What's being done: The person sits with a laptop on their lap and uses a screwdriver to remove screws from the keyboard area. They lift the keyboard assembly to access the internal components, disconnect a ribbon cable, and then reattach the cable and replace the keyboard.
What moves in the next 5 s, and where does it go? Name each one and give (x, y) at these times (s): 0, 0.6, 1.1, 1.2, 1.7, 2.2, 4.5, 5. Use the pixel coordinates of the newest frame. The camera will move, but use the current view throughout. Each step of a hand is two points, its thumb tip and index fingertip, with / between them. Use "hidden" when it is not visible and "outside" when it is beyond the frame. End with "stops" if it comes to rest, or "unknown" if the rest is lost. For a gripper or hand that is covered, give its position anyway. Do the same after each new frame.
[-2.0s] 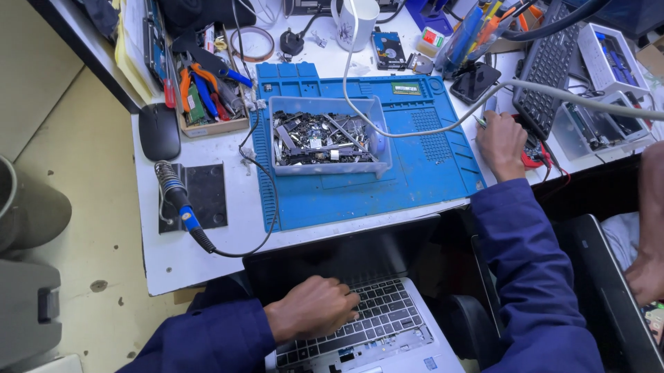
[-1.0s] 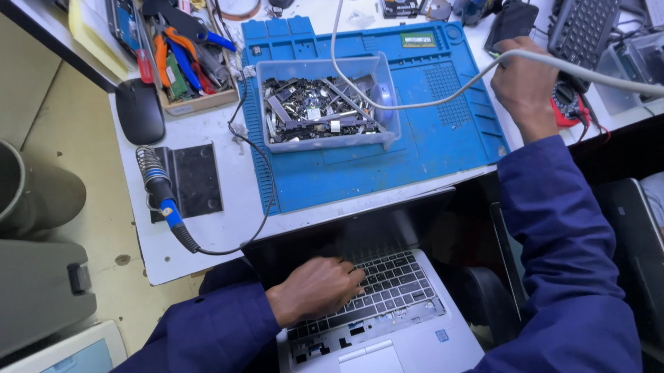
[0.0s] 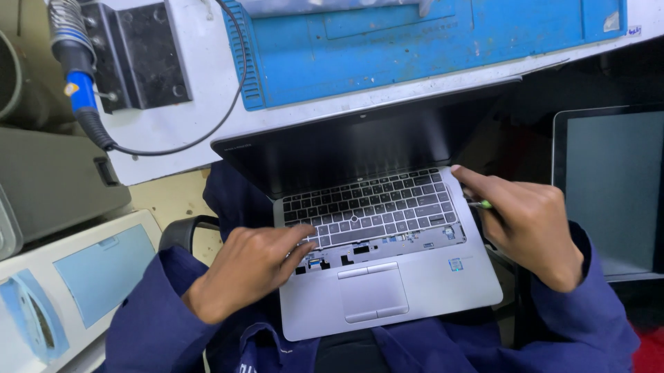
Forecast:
small green-capped screwdriver: (483, 205) (428, 193) (434, 183) (435, 182) (418, 196) (414, 189) hidden hidden
black laptop keyboard: (368, 208) (352, 203) (349, 202) (349, 202) (345, 228) (373, 228) (354, 233) (339, 222)
left hand: (310, 245)/(309, 228) (300, 234)/(317, 216) (305, 229)/(304, 231) (305, 229)/(303, 231) (319, 266)/(315, 267) (325, 259)/(318, 268) (308, 241)/(296, 243) (284, 227)/(289, 240)
right hand: (483, 196)/(457, 170) (442, 196)/(420, 176) (446, 189)/(430, 170) (445, 190)/(431, 169) (405, 206)/(399, 181) (396, 207)/(405, 192) unknown

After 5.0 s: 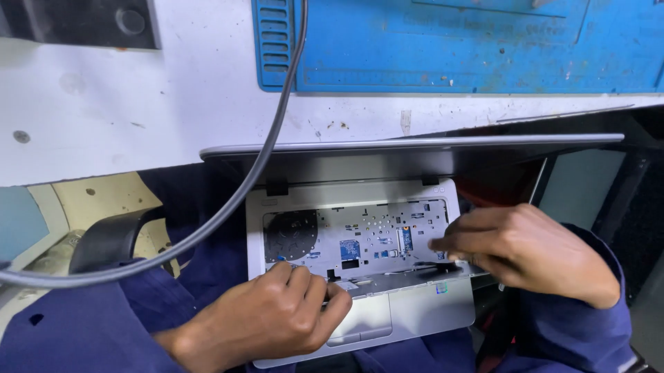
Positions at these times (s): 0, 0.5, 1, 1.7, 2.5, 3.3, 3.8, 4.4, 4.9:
black laptop keyboard: (382, 283) (392, 288) (390, 288) (390, 287) (389, 287) (392, 298) (388, 284) (386, 291) (390, 293)
ribbon cable with blue tab: (432, 266) (422, 253) (425, 264) (425, 264) (429, 267) (419, 261) (416, 268) hidden hidden
left hand: (311, 281)/(314, 295) (339, 303)/(323, 305) (339, 300)/(321, 304) (333, 295)/(321, 300) (346, 299)/(330, 290) (343, 307)/(324, 335) (341, 287)/(333, 294) (339, 305)/(333, 314) (345, 302)/(342, 317)
right hand: (467, 256)/(432, 251) (433, 268)/(425, 262) (439, 232)/(405, 234) (419, 235)/(408, 236) (445, 279)/(442, 270) (431, 256)/(433, 259) (435, 253)/(430, 250) (463, 238)/(437, 230) (483, 248)/(455, 245)

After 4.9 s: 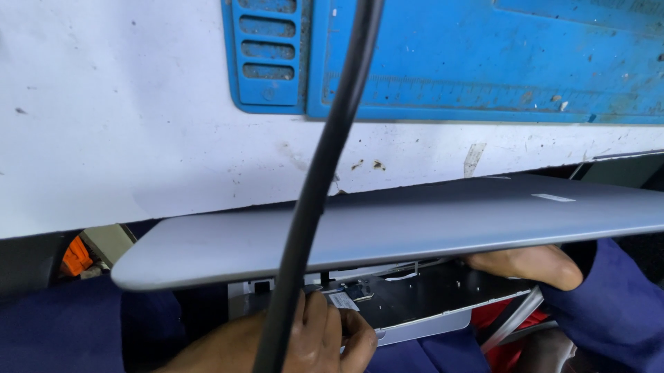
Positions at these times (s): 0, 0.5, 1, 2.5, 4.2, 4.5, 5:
black laptop keyboard: (398, 298) (399, 298) (401, 297) (401, 294) (375, 293) (369, 288) (376, 271)
left hand: (342, 307)/(337, 321) (360, 303)/(335, 323) (381, 346)/(342, 362) (366, 354)/(354, 340) (317, 309)/(323, 315) (317, 308)/(321, 312) (368, 238)/(376, 248)
right hand: (494, 224)/(464, 219) (498, 216)/(461, 222) (493, 221)/(468, 213) (284, 47)/(288, 39) (473, 335)/(448, 286) (477, 286)/(443, 270) (496, 284)/(471, 274)

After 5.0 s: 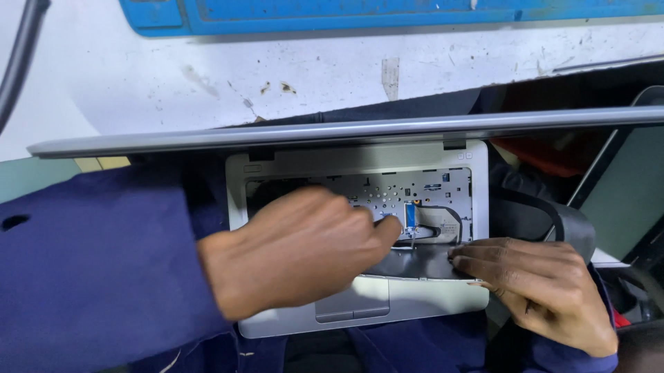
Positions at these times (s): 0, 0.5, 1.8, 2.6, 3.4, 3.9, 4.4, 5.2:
black laptop keyboard: (363, 267) (353, 285) (363, 278) (365, 284) (361, 284) (363, 285) stops
left hand: (348, 234)/(357, 244) (370, 250)/(385, 260) (394, 225)/(378, 243) (362, 235)/(376, 240) (354, 230)/(394, 234) (372, 227)/(411, 229) (413, 267)/(418, 252) (409, 252)/(406, 242)
right hand: (485, 279)/(461, 270) (479, 289)/(441, 279) (502, 302)/(448, 281) (500, 309)/(445, 285) (476, 314)/(440, 285) (472, 321)/(442, 286) (480, 325)/(444, 286) (475, 330)/(442, 288)

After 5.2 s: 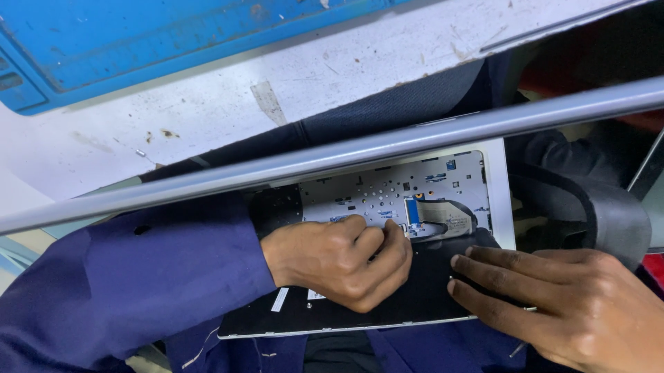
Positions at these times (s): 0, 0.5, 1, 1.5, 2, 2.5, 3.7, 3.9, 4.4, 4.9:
left hand: (402, 253)/(403, 240) (387, 223)/(378, 233) (371, 226)/(390, 229) (365, 232)/(399, 231) (359, 228)/(399, 227) (367, 234)/(391, 232) (359, 222)/(396, 224) (353, 220)/(388, 225) (370, 221)/(383, 229) (390, 223)/(391, 229)
right hand: (487, 346)/(451, 291) (490, 348)/(451, 291) (485, 342)/(448, 291) (487, 340)/(448, 289) (480, 347)/(444, 290) (478, 343)/(444, 291) (473, 357)/(443, 288) (474, 349)/(444, 288) (475, 352)/(445, 287) (476, 342)/(444, 288)

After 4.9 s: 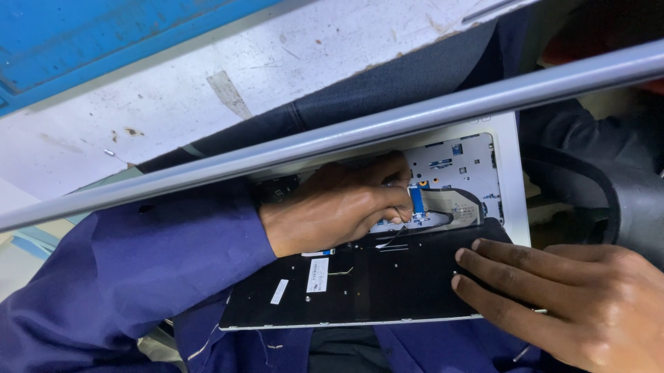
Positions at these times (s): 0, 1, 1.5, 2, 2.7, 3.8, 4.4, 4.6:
left hand: (397, 213)/(399, 219) (382, 214)/(387, 223) (387, 214)/(406, 221) (399, 214)/(409, 211) (378, 212)/(397, 214) (399, 209)/(403, 217) (397, 213)/(391, 221) (395, 212)/(384, 224)
right hand: (488, 344)/(455, 284) (484, 356)/(454, 285) (489, 351)/(455, 284) (487, 366)/(456, 284) (484, 345)/(455, 287) (488, 344)/(457, 288) (487, 344)/(457, 289) (486, 356)/(458, 290)

